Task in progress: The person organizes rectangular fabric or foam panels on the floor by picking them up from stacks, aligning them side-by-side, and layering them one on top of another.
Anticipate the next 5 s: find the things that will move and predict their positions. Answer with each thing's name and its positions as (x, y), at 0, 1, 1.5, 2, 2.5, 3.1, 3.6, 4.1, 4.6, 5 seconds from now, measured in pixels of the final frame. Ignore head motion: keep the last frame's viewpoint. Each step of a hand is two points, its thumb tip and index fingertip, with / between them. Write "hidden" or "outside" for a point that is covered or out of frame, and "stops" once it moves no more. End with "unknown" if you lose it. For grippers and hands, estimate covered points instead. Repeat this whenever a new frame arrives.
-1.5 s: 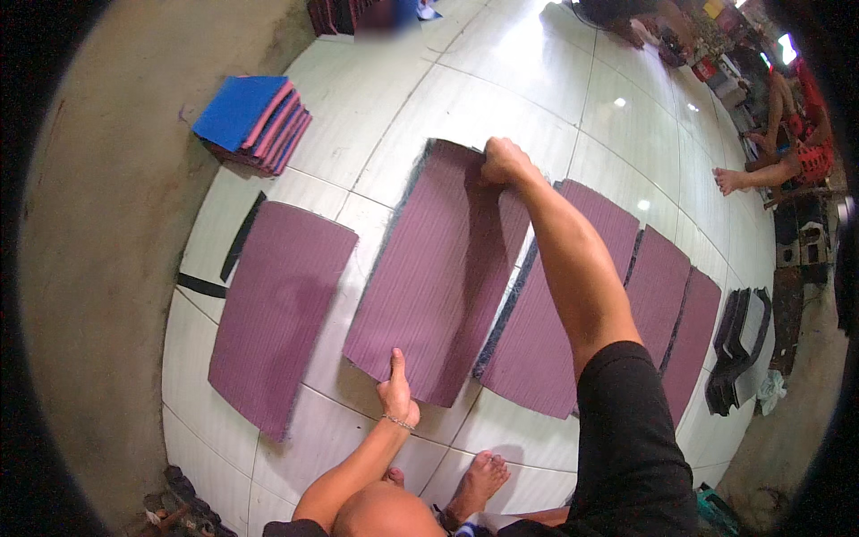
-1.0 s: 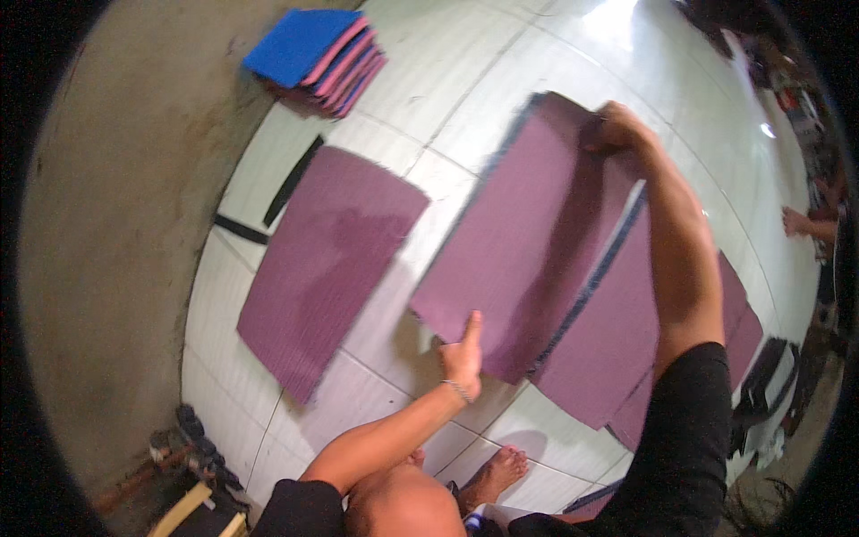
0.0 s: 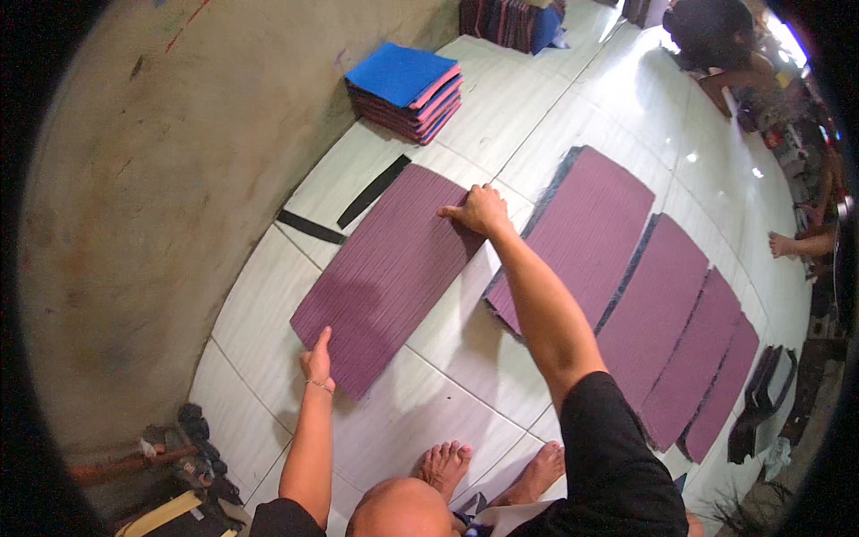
stack of purple fabric panels: (392, 275) (382, 278) (439, 219) (459, 202) (461, 188) (468, 182) stops
stack of purple fabric panels: hidden hidden hidden hidden (635, 522) (635, 522) (635, 522) (633, 524) outside outside
left hand: (322, 332)/(324, 339) (321, 350)/(322, 344) (391, 283)/(382, 277) (418, 261)/(409, 258) (405, 250)/(411, 253) (511, 298)/(504, 302) (638, 490)/(642, 486) (580, 523)/(581, 514) (605, 534)/(607, 519) (688, 510)/(655, 522)
right hand: (434, 216)/(468, 202) (436, 220)/(462, 213) (512, 150)/(524, 144) (526, 123)/(527, 119) (577, 324)/(586, 307) outside (590, 523)/(585, 516) (610, 526)/(604, 514) outside unknown

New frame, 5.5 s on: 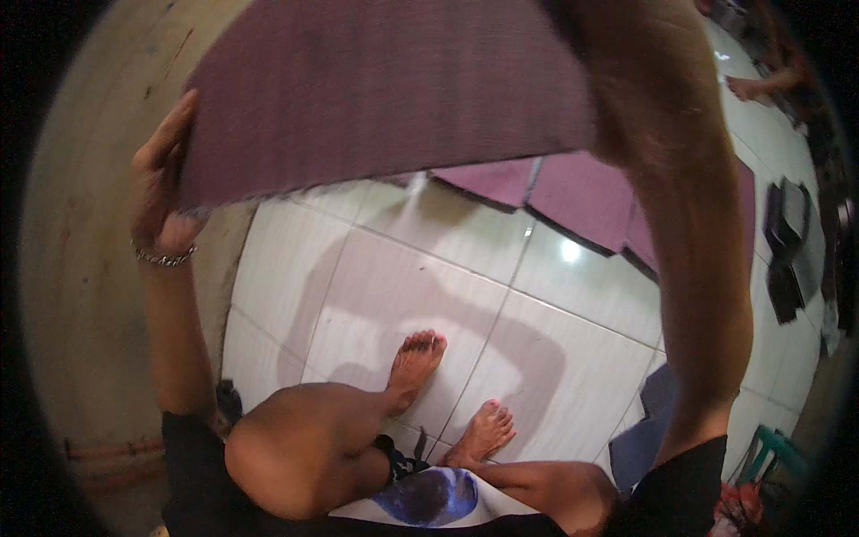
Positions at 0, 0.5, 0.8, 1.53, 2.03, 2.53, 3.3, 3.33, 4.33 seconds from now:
stack of purple fabric panels: (389, 94) (350, 289) (359, 288) (352, 272) (314, 277) (327, 276) (340, 272) stops
purple fabric panel: hidden hidden hidden hidden hidden hidden (328, 92) (340, 67) (383, 118)
left hand: (193, 118)/(227, 96) (345, 358)/(347, 349) (350, 361)/(352, 353) (331, 302)/(326, 294) (330, 328)/(332, 328) (347, 355)/(348, 347) (348, 342)/(349, 340) (349, 341)/(350, 340) (343, 350)/(345, 351)
right hand: outside (388, 337)/(394, 339) (398, 346)/(407, 348) (328, 218)/(338, 217) (346, 334)/(338, 303) (364, 346)/(349, 322) (345, 41)/(344, 34) (348, 10)/(349, 2) (384, 176)/(392, 150)

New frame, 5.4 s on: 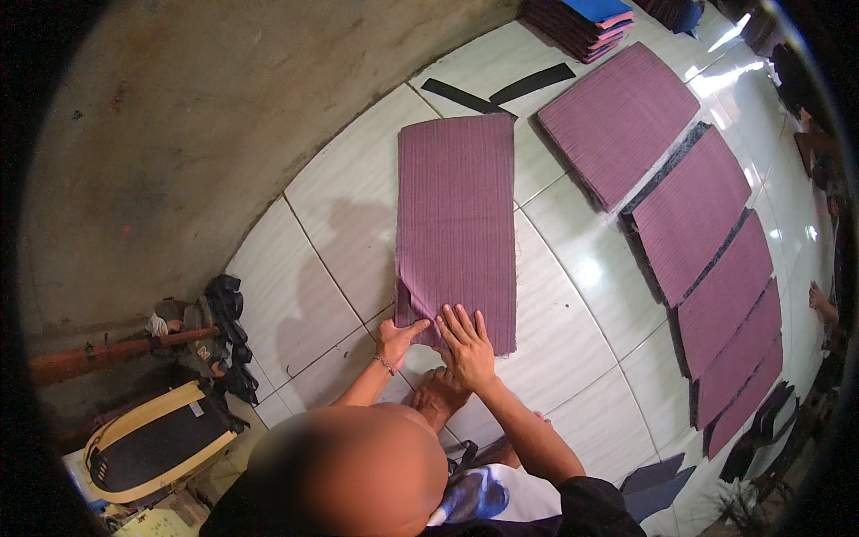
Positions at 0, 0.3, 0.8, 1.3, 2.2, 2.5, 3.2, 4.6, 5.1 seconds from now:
stack of purple fabric panels: (456, 235) (457, 295) (453, 228) (451, 227) (458, 226) (461, 230) (457, 227) (443, 221) (459, 225)
purple fabric panel: (456, 231) (481, 202) (816, 165) (691, 205) (695, 199) (693, 214) stops
purple fabric panel: hidden hidden hidden hidden hidden (464, 228) (801, 202) (728, 295) (724, 299)
left hand: (427, 322)/(421, 316) (421, 300)/(424, 305) (406, 300)/(409, 302) (402, 300)/(405, 297) (414, 323)/(415, 305) (426, 314)/(422, 310) (415, 301)/(415, 294) (391, 305)/(392, 296) (425, 307)/(415, 293)
right hand: (438, 348)/(439, 317) (537, 283)/(531, 279) unknown

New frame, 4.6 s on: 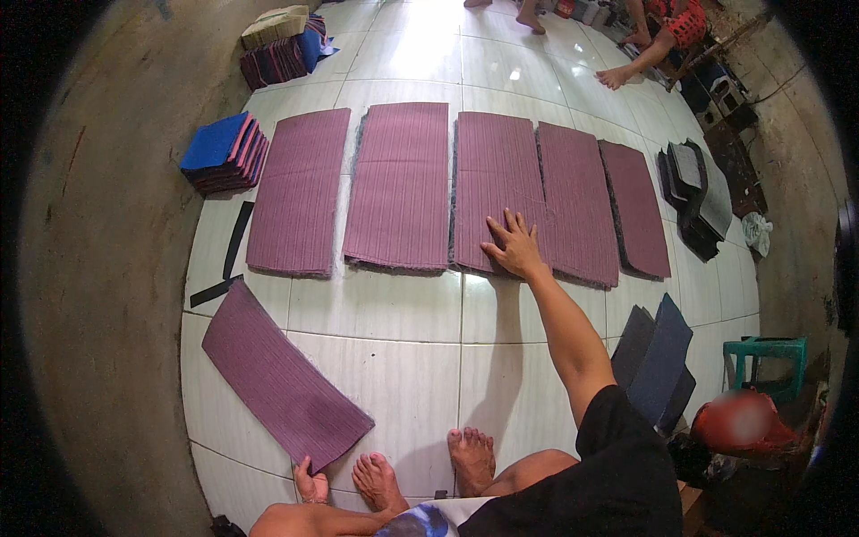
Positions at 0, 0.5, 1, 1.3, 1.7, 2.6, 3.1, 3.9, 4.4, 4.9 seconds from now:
stack of purple fabric panels: (279, 379) (277, 377) (306, 392) (292, 374) (279, 379) (287, 378) (288, 378) (329, 396) (306, 381) (312, 382)
purple fabric panel: hidden (265, 382) (288, 338) (517, 104) (618, 122) (585, 202) (569, 202) stops
purple fabric panel: hidden hidden hidden hidden hidden hidden hidden (333, 351) (678, 140) (636, 222)
left hand: (305, 458)/(303, 451) (313, 442)/(304, 438) (315, 434)/(315, 435) (313, 437)/(314, 436) (300, 445)/(298, 444) (307, 448)/(307, 446) (325, 448)/(324, 441) (343, 453)/(350, 445) (333, 442)/(341, 440) (332, 456)/(340, 464)
right hand: (484, 246)/(491, 218) (330, 433)/(318, 401) (352, 313)/(347, 303) (627, 86)/(608, 70) (632, 191)/(618, 170) (571, 258)/(576, 242) (371, 400)/(360, 377) (425, 332)/(417, 319) (747, 149)/(740, 137) (642, 281)/(651, 267)

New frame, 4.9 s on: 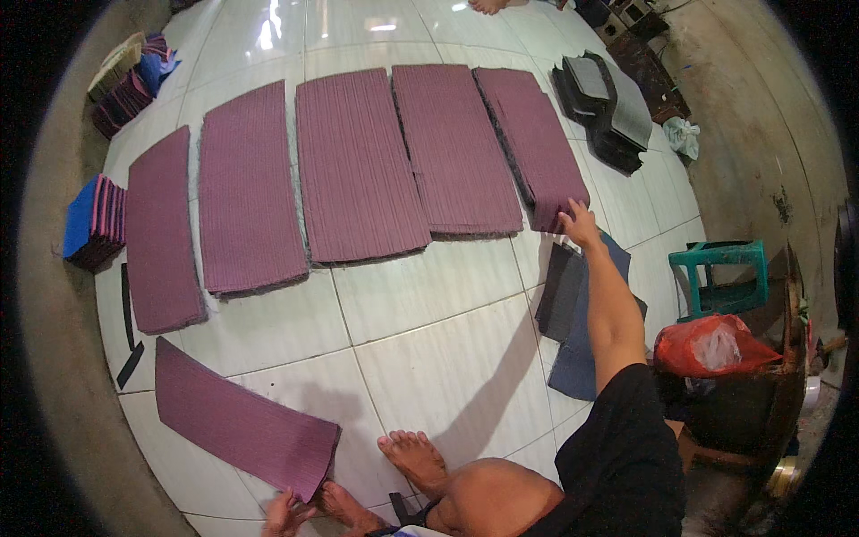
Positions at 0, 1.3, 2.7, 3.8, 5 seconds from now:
stack of purple fabric panels: (242, 423) (242, 423) (248, 402) (257, 394) (259, 400)
purple fabric panel: (540, 150) (514, 130) (524, 132) stops
purple fabric panel: hidden hidden (229, 417) (133, 191) (151, 249)
left hand: (289, 487)/(302, 491) (421, 359)/(367, 301) (305, 478)/(300, 468) (308, 464)/(312, 460) (313, 472)/(311, 466)
right hand: (560, 214)/(567, 196) (502, 168)/(517, 151) (309, 486)/(288, 468) (137, 269)/(142, 258) (186, 301)/(176, 263)

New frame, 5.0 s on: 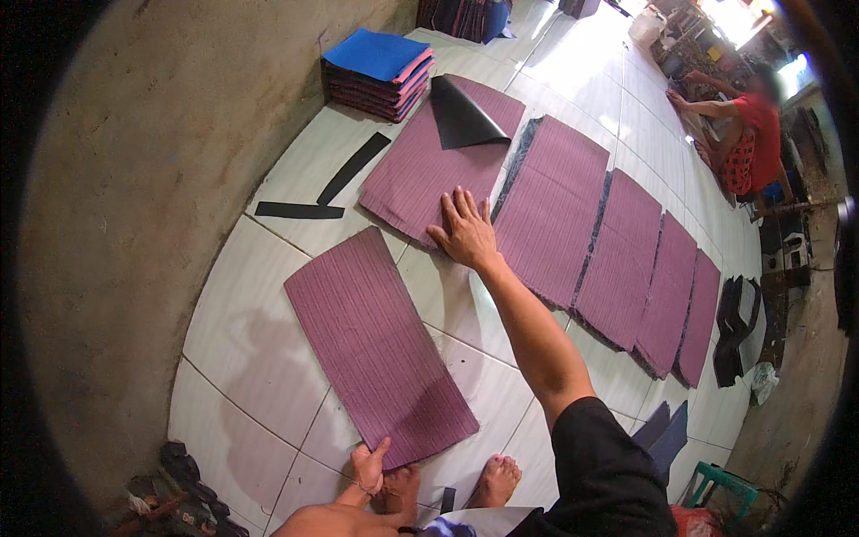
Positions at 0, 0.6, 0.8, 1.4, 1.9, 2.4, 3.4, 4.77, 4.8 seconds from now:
stack of purple fabric panels: (378, 346) (376, 348) (376, 352) (376, 349) (378, 342) (394, 396) (377, 346) (401, 437) (398, 433)
purple fabric panel: hidden hidden hidden hidden (373, 341) (353, 336) (556, 197) (557, 226) (557, 226)
left hand: (388, 441)/(386, 435) (386, 444)/(386, 438) (387, 446)/(386, 440) (389, 445)/(392, 440) (391, 445)/(393, 434) (383, 428)/(385, 426) (377, 429)/(376, 427) (387, 425)/(383, 423) (386, 423)/(383, 421)
right hand: (431, 229)/(448, 194) (464, 176)/(471, 156) (474, 160)/(491, 125) (430, 213)/(446, 178) (392, 434)/(388, 399) (448, 357)/(443, 359) (522, 262)/(535, 234) (407, 420)/(401, 407) (411, 413)/(406, 401)

